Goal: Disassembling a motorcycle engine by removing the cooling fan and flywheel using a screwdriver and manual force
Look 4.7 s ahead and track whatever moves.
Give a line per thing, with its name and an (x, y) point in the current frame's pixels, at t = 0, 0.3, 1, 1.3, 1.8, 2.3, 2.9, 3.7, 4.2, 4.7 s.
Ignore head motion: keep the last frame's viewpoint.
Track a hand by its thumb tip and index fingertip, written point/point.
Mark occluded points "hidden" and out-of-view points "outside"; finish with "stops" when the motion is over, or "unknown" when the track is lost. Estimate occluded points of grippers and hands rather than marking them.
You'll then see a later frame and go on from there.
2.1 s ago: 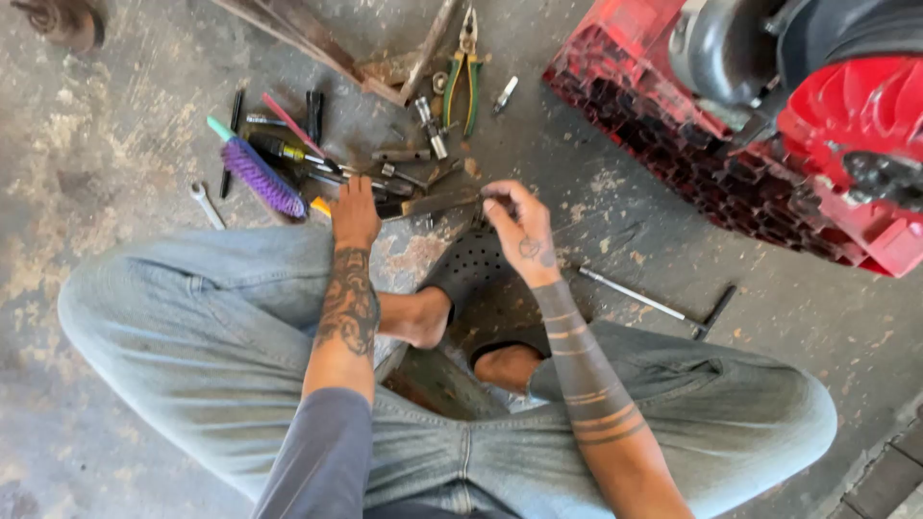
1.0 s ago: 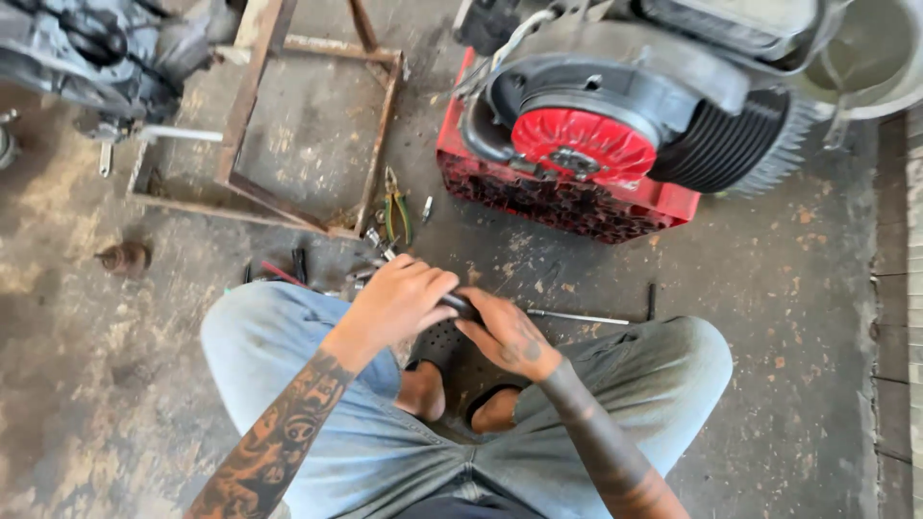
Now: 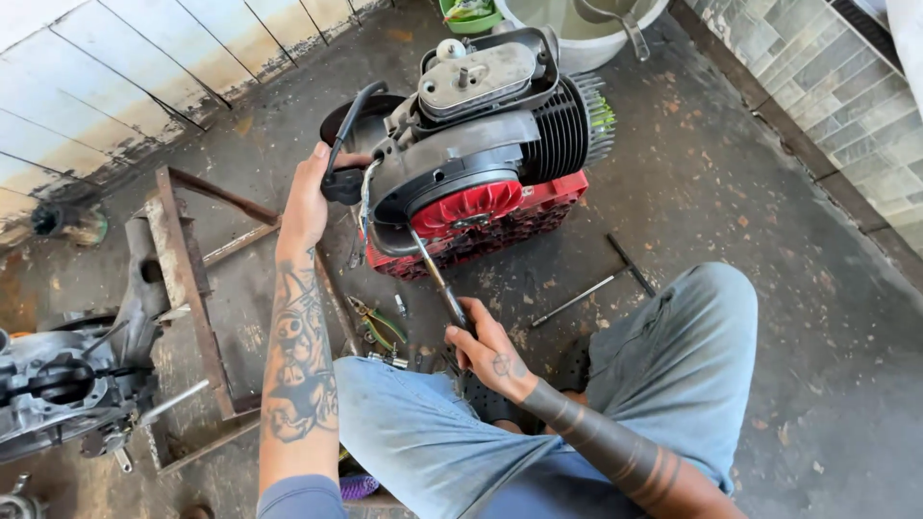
long black-handled screwdriver: (441, 284) (434, 286) (418, 275) (414, 275) (418, 273) (417, 274) (422, 269) (482, 309) (517, 291) (521, 302)
left hand: (321, 149)/(368, 158) (332, 153)/(373, 160) (360, 167)/(374, 172) (360, 167)/(374, 174) (363, 169)/(376, 173) (363, 169)/(375, 176) (364, 171)/(375, 177) (354, 155)/(335, 114) (389, 147)/(376, 147) (371, 132)/(360, 128)
right hand: (452, 328)/(448, 308) (444, 326)/(442, 295) (423, 322)/(431, 273) (420, 322)/(428, 270) (421, 319)/(431, 267) (419, 320)/(429, 269) (422, 315)/(432, 260) (498, 360)/(493, 310) (535, 343)/(532, 299) (538, 346)/(540, 307)

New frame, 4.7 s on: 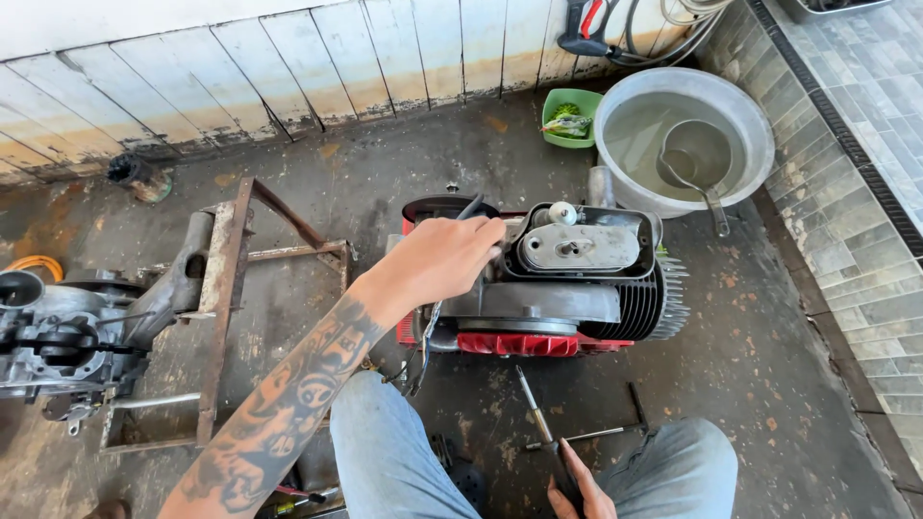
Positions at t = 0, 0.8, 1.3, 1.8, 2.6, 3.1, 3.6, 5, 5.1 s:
long black-handled screwdriver: (548, 435) (545, 421) (552, 421) (551, 425) (511, 419) (470, 398) (472, 394) (461, 392) (461, 393)
small dark offset wrench: hidden (309, 258) (393, 291) (379, 298) (401, 293) (404, 294) hidden (403, 270) (401, 269)
left hand: (492, 249)/(483, 242) (291, 257)/(282, 235) (375, 310)/(378, 311) (378, 306)/(382, 296) (410, 293)/(417, 281) (428, 293)/(439, 281) (426, 288)/(433, 279) (432, 274)/(435, 262) (427, 277)/(430, 272)
right hand: (551, 490)/(565, 447) (554, 486)/(561, 435) (562, 486)/(568, 429) (563, 494)/(570, 436) (518, 477)/(521, 421) (472, 452)/(482, 396) (472, 452)/(488, 399) (466, 455)/(479, 401) (466, 455)/(479, 402)

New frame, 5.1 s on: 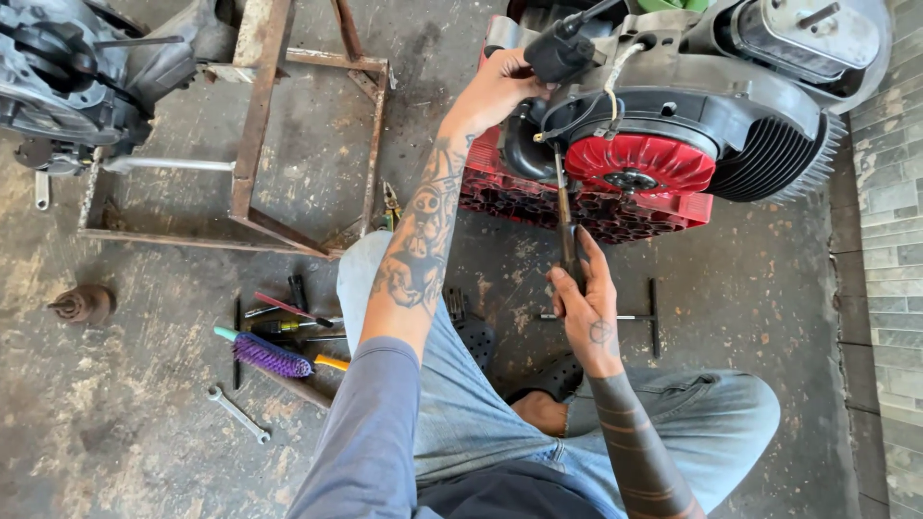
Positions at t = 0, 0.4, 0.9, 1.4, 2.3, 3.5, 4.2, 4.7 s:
long black-handled screwdriver: (564, 216) (559, 217) (555, 219) (560, 204) (570, 192) (573, 192) (572, 199) (565, 204)
right hand: (558, 276)/(578, 231) (553, 272)/(573, 228) (549, 274)/(568, 230) (544, 257)/(574, 214) (546, 242)/(583, 199) (581, 231)/(571, 208) (578, 235)/(565, 216) (579, 235)/(557, 227)

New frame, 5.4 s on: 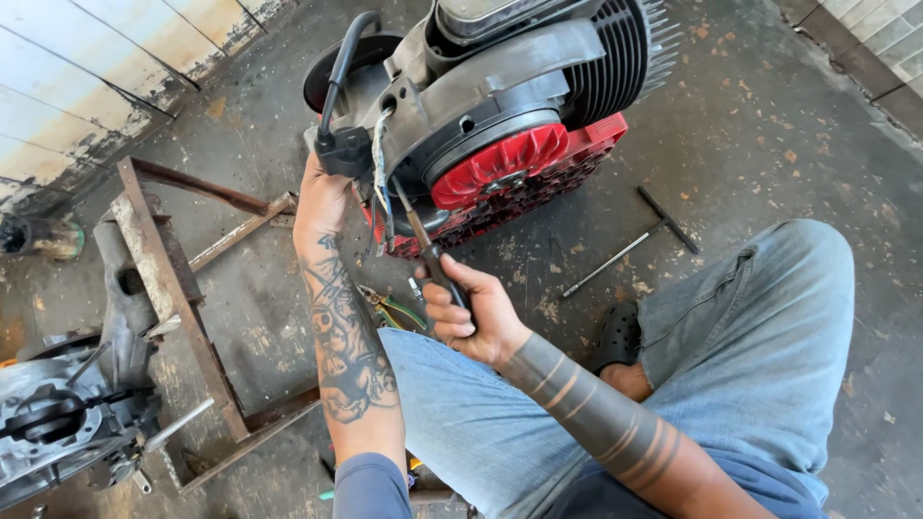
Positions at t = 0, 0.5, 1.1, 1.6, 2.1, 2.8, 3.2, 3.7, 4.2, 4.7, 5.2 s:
long black-handled screwdriver: (427, 245) (420, 243) (422, 244) (420, 245) (417, 250) (409, 249) (425, 297) (585, 281) (597, 248) (616, 240) (612, 238)
small dark offset wrench: hidden hidden hidden hidden hidden hidden (318, 178) (487, 268) hidden hidden hidden
left hand: (358, 164)/(356, 145) (354, 163)/(350, 146) (355, 161)/(350, 142) (355, 157)/(347, 139) (358, 167)/(354, 151) (351, 167)/(349, 145) (324, 186)/(332, 165) (537, 307)/(528, 305) (563, 323)/(536, 309) (516, 327)/(497, 320) (493, 293)/(479, 289)
right hand: (447, 251)/(442, 277) (432, 260)/(418, 261) (424, 266)/(433, 260) (423, 248)/(425, 253) (424, 249)/(422, 263) (427, 249)/(418, 279) (437, 286)/(427, 309) (578, 305)/(569, 296) (606, 281)/(596, 255) (629, 249)/(615, 237) (617, 243)/(603, 239)

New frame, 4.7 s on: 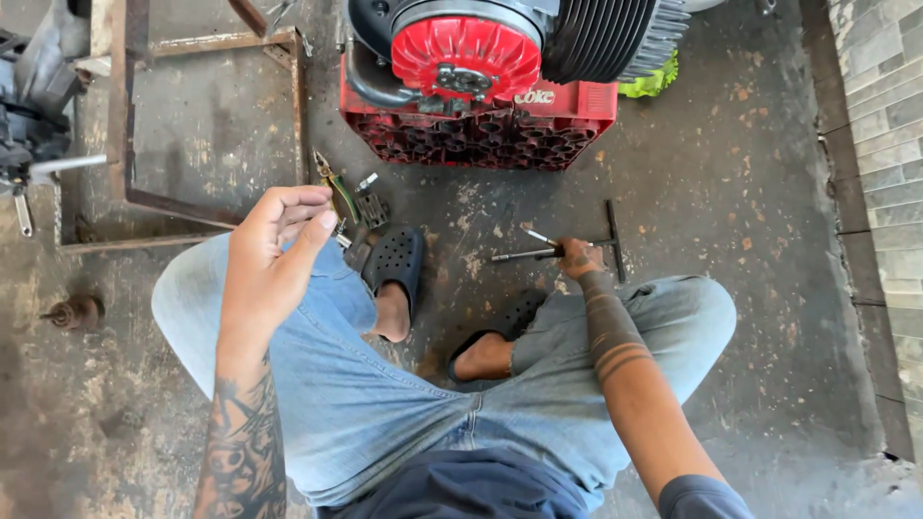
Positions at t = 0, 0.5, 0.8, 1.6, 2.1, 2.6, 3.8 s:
long black-handled screwdriver: (555, 247) (547, 232) (535, 229) (533, 248) stops
red finned flywheel fan: (466, 59) (466, 59) (466, 59) (466, 59) (466, 59) (466, 59) (467, 93)
left hand: (334, 215)/(327, 204) (344, 181)/(338, 174) (305, 195)/(300, 183) (330, 218)/(335, 190) (363, 112)/(360, 118) (367, 78)/(363, 73) (393, 33)/(387, 67)
right hand: (562, 261)/(558, 245) (552, 247)/(543, 238) (545, 241)/(537, 237) (540, 265)/(533, 251) (541, 270)/(534, 256) (544, 185)/(555, 173) (532, 25)/(521, 65)

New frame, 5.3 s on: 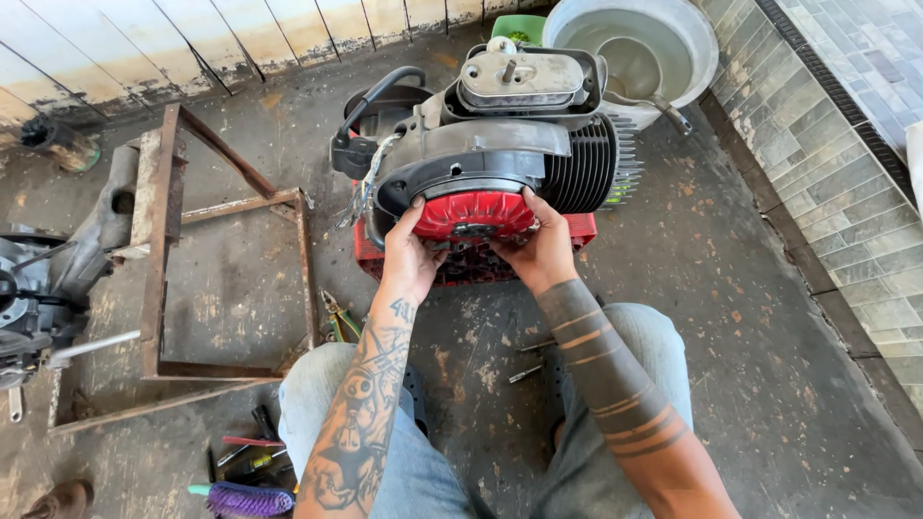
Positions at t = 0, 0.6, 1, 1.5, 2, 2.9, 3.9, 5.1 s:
left hand: (420, 187)/(430, 198) (455, 218)/(410, 205) (461, 225)/(412, 211) (393, 206)/(394, 198) (379, 182)/(399, 181) (376, 180)/(397, 181) (381, 182)/(404, 195) (383, 201)/(401, 203)
right hand: (529, 180)/(521, 199) (500, 215)/(530, 191) (498, 209)/(529, 199) (565, 175)/(533, 194) (562, 151)/(531, 192) (553, 161)/(530, 192) (549, 168)/(527, 198) (539, 163)/(516, 189)

